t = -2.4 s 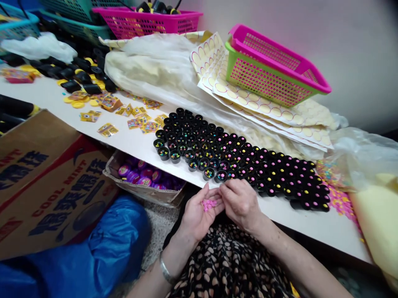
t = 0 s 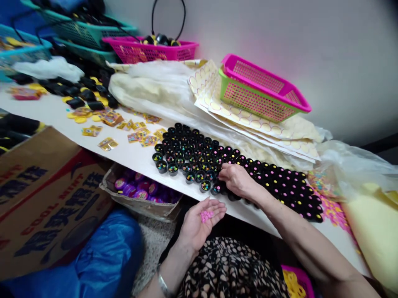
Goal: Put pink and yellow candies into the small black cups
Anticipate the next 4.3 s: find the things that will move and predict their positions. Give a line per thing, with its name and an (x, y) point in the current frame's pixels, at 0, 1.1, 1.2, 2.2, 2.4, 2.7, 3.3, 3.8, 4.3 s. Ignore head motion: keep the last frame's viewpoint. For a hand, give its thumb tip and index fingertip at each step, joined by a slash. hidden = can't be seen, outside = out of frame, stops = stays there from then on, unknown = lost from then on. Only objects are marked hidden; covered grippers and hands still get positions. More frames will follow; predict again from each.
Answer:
handful of small pink candies: (206, 216) (206, 217) (206, 216) (206, 215) (207, 217) (207, 222) (207, 227) (217, 230) (223, 230)
left hand: (210, 199)/(218, 202) (209, 200)/(217, 203) (209, 200)/(217, 203) (208, 198)/(218, 201) (204, 197)/(219, 201) (199, 199)/(219, 202) (212, 212)/(217, 210) (228, 220)/(227, 220) (225, 209)/(238, 217)
right hand: (222, 176)/(225, 184) (224, 175)/(222, 176) (223, 173)/(223, 172) (221, 172)/(230, 176) (224, 194)/(227, 202) (217, 223)/(209, 219) (222, 219)/(215, 219) (234, 222)/(227, 224) (246, 229)/(235, 228)

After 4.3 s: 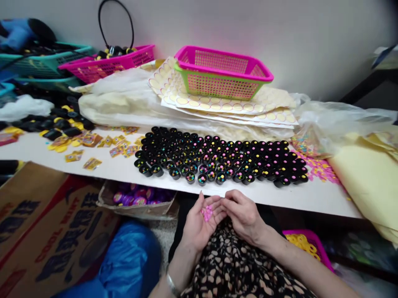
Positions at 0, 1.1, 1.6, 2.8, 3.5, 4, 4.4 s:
handful of small pink candies: (207, 214) (181, 205) (181, 203) (183, 211) (180, 209) (180, 207) (180, 205)
left hand: (207, 195)/(219, 199) (185, 193)/(190, 191) (183, 189)/(190, 187) (187, 197)/(190, 195) (183, 194)/(191, 193) (183, 192)/(190, 192) (172, 189)/(188, 185)
right hand: (227, 207)/(219, 209) (190, 176)/(196, 184) (189, 179)/(194, 184) (195, 199)/(193, 200) (192, 166)/(195, 169) (193, 168)/(195, 171) (193, 185)/(190, 189)

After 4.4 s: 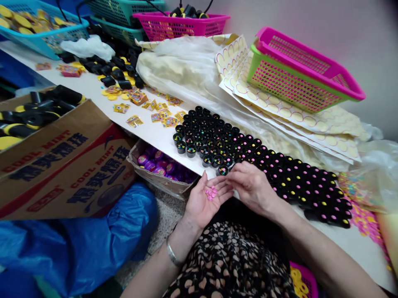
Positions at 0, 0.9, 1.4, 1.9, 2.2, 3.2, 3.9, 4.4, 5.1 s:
handful of small pink candies: (211, 194) (216, 201) (213, 205) (211, 197) (210, 193) (209, 192) hidden hidden (209, 194)
left hand: (206, 174)/(225, 177) (220, 185)/(227, 186) (221, 190)/(225, 192) (220, 185)/(225, 187) (217, 180)/(225, 182) (216, 180)/(222, 182) (223, 185)/(228, 186) (222, 182)/(228, 185) (218, 181)/(223, 184)
right hand: (231, 179)/(225, 182) (226, 192)/(224, 195) (227, 191)/(222, 196) (226, 191)/(219, 195) (236, 162)/(232, 165) (239, 152)/(236, 156) (229, 187)/(223, 191) (229, 188)/(224, 193) (237, 153)/(237, 160)

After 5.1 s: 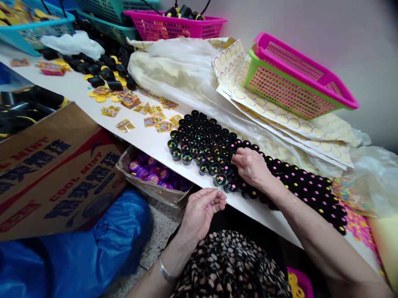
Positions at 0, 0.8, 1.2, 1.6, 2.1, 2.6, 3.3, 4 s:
handful of small pink candies: (208, 207) (209, 206) (213, 211) (215, 216) (219, 220) (219, 219) (210, 211) (208, 207)
left hand: (217, 192)/(222, 195) (208, 185)/(224, 190) (201, 186)/(226, 189) (206, 189)/(227, 191) (225, 201)/(232, 202) (227, 202)/(233, 200) (217, 193)/(225, 197) (214, 191)/(222, 195)
right hand: (236, 161)/(236, 167) (241, 176)/(235, 179) (227, 210)/(219, 208) (222, 212)/(217, 213) (232, 201)/(230, 207) (231, 203)/(226, 208) (238, 165)/(236, 168) (235, 160)/(233, 165)

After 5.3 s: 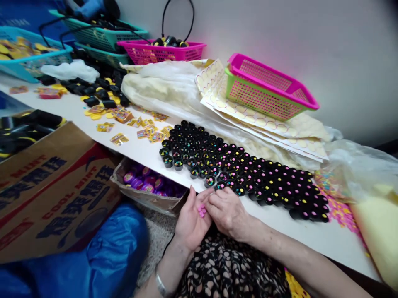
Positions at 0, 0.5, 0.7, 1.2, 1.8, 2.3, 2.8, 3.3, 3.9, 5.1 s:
handful of small pink candies: (201, 211) (203, 211) (202, 212) (198, 207) (193, 203) (194, 200) (194, 203) (195, 203) (193, 204) (196, 207)
left hand: (199, 189)/(213, 189) (212, 197)/(212, 199) (211, 196)/(214, 199) (206, 192)/(210, 192) (200, 188)/(206, 191) (200, 187)/(204, 189) (201, 189)/(204, 191) (201, 188)/(205, 190) (193, 184)/(205, 187) (196, 188)/(207, 189)
right hand: (210, 209)/(208, 211) (216, 206)/(212, 208) (216, 200)/(212, 204) (213, 196)/(208, 200) (216, 155)/(216, 157) (217, 156)/(217, 158) (217, 158)/(216, 157) (216, 155)/(220, 156) (221, 156)/(222, 160) (227, 156)/(225, 159)

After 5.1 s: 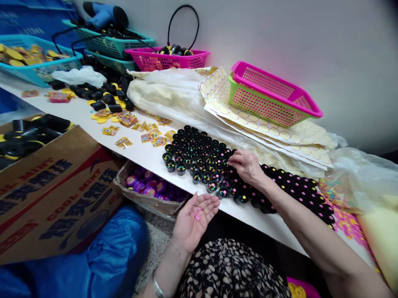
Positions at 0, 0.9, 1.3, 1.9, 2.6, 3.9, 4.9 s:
left hand: (198, 195)/(210, 196) (200, 194)/(209, 195) (201, 194)/(210, 195) (201, 195)/(210, 197) (195, 192)/(211, 192) (197, 191)/(207, 192) (192, 189)/(212, 189)
right hand: (229, 162)/(227, 165) (223, 168)/(224, 173) (222, 169)/(223, 174) (228, 165)/(226, 169) (205, 215)/(207, 216) (224, 168)/(222, 172) (218, 194)/(212, 197)

